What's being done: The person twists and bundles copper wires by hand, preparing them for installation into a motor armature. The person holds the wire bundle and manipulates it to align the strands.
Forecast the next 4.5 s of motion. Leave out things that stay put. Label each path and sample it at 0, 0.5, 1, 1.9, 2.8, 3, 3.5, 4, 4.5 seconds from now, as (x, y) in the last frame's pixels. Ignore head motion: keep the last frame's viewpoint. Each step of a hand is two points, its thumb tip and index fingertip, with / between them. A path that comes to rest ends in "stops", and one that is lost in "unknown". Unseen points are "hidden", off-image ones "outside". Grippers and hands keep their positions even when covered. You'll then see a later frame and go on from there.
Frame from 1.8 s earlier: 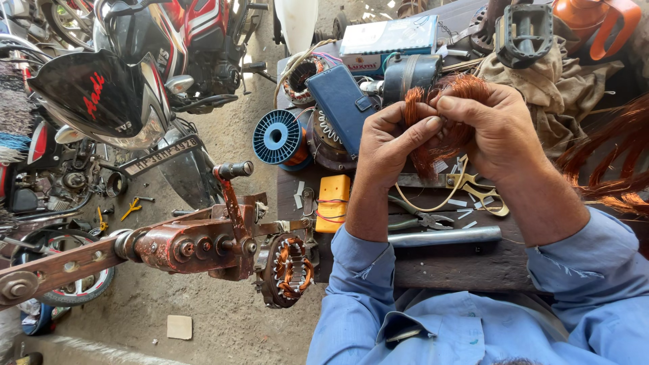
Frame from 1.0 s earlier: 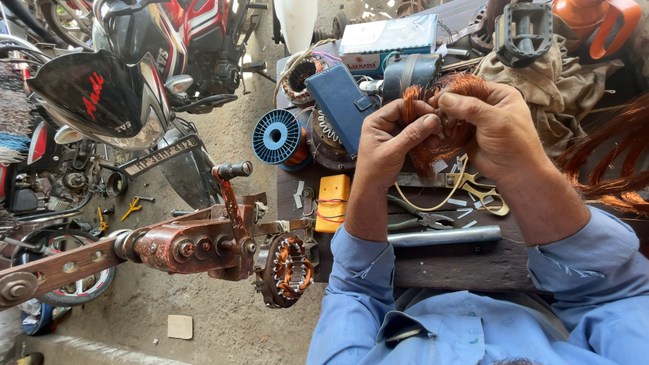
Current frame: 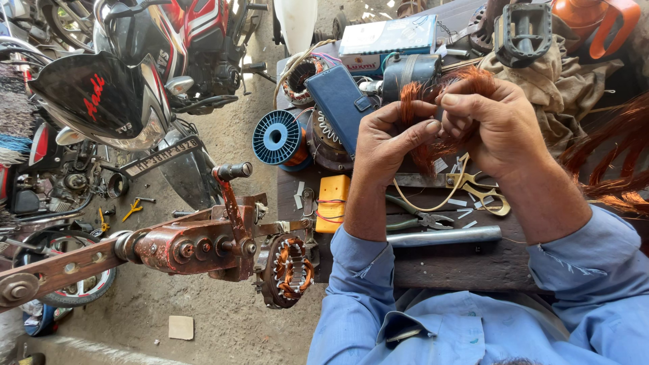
copper wire coil bundle: (444, 123) (444, 127) (438, 132) (424, 137) (427, 142) (423, 147) (418, 150) stops
left hand: (431, 125)/(431, 109) (428, 127)/(429, 118) (421, 128)/(423, 123) (405, 132)/(404, 121) (411, 143)/(412, 131) (405, 145)/(404, 133) (400, 147)/(399, 135) (406, 150)/(402, 140) (406, 151)/(407, 141)
right hand: (453, 97)/(453, 96) (461, 96)/(460, 98) (445, 110)/(445, 105) (444, 118)/(435, 114) (436, 120)/(432, 120) (437, 124)/(433, 124) (431, 127)/(422, 125) (427, 135)/(420, 131) (436, 129)/(425, 127)

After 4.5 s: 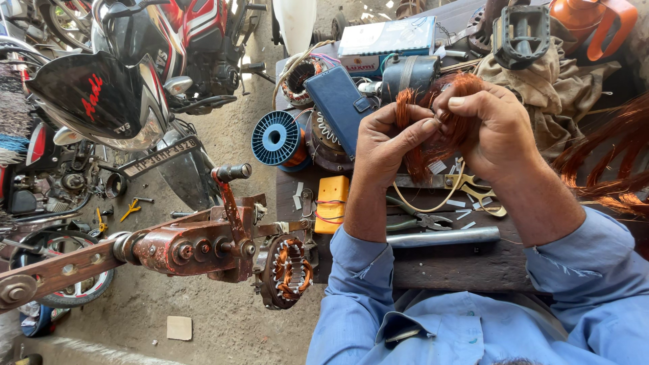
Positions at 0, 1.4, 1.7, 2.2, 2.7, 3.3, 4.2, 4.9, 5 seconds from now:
copper wire coil bundle: (441, 126) (427, 145) (428, 147) (422, 162) (422, 165) (446, 165) (445, 145) (445, 142) (447, 140)
left hand: (428, 125)/(429, 115) (422, 147)/(421, 139) (410, 150)/(412, 133) (407, 162)/(413, 148) (408, 171)/(415, 159) (434, 170)/(439, 156) (428, 149)/(435, 128) (431, 151)/(428, 133) (434, 149)/(431, 132)
right hand: (460, 102)/(449, 99) (430, 128)/(428, 122) (457, 116)/(448, 115) (428, 143)/(423, 136) (431, 142)/(423, 143) (450, 142)/(446, 139) (465, 112)/(460, 111) (446, 127)/(446, 121) (445, 126)/(445, 120)

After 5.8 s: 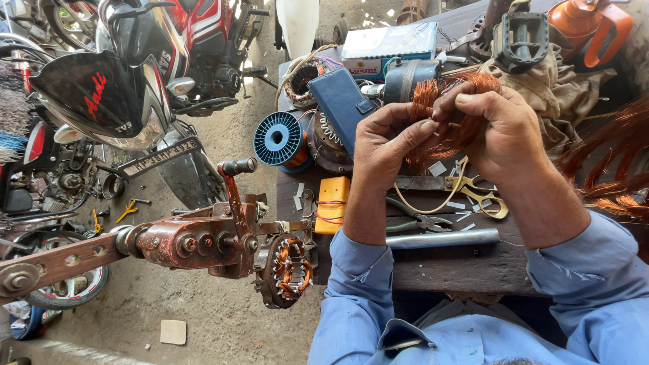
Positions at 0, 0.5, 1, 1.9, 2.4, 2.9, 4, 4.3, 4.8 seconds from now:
right hand: (469, 99)/(453, 100) (467, 93)/(457, 95) (456, 103)/(448, 109) (462, 107)/(453, 111) (464, 114)/(453, 112) (473, 100)/(460, 97) (464, 99)/(453, 104) (460, 101)/(453, 100) (458, 101)/(452, 98)

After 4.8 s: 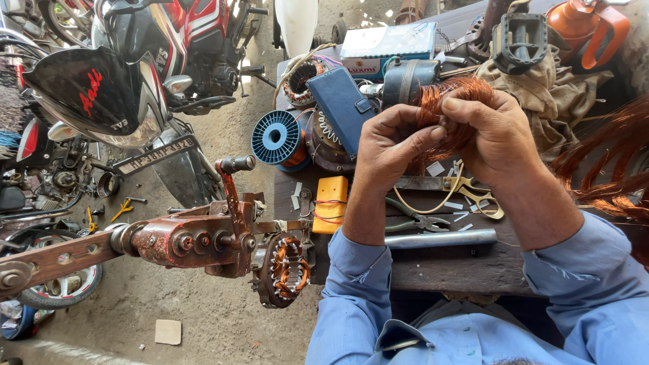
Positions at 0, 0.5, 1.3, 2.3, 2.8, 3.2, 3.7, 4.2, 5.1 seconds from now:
left hand: (436, 132)/(434, 119) (428, 129)/(431, 118) (422, 127)/(420, 113) (436, 139)/(432, 124) (432, 135)/(429, 121) (423, 126)/(422, 113) (421, 122)/(417, 109) (412, 121)/(410, 109) (421, 121)/(418, 108)
right hand: (459, 102)/(454, 98) (472, 93)/(457, 100) (465, 97)/(455, 100) (462, 87)/(460, 101) (454, 105)/(450, 105) (453, 106)/(451, 101) (451, 110)/(449, 106) (453, 116)/(448, 114) (462, 104)/(454, 101)

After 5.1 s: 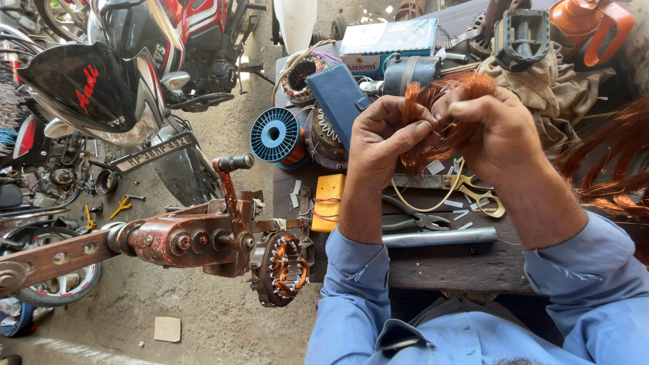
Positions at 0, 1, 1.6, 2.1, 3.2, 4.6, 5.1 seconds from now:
left hand: (420, 124)/(417, 110) (426, 130)/(431, 118) (431, 138)/(433, 126) (420, 135)/(422, 123) (434, 136)/(436, 125) (441, 137)/(445, 125) (403, 114)/(413, 110)
right hand: (462, 106)/(454, 103) (455, 98)/(453, 102) (455, 94)/(449, 107) (460, 104)/(452, 111) (449, 106)/(447, 110) (456, 101)/(458, 104) (491, 76)/(472, 82)

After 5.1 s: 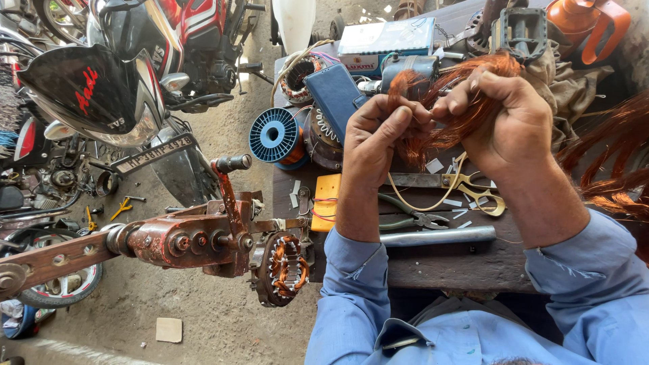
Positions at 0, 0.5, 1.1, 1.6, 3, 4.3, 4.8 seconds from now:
copper wire coil bundle: (446, 120) (439, 108) (444, 115) (463, 156) (467, 243) (483, 256) (491, 252)
left hand: (401, 113)/(410, 108) (367, 104)/(379, 98) (405, 116)/(411, 95) (434, 145)/(441, 124) (446, 241)/(449, 217) (460, 257)/(466, 236) (471, 258)/(469, 232)
right hand: (488, 75)/(469, 81) (517, 82)/(493, 66) (468, 106)/(468, 54) (489, 147)/(477, 109) (471, 222)/(466, 214) (495, 237)/(490, 234) (506, 243)/(506, 239)

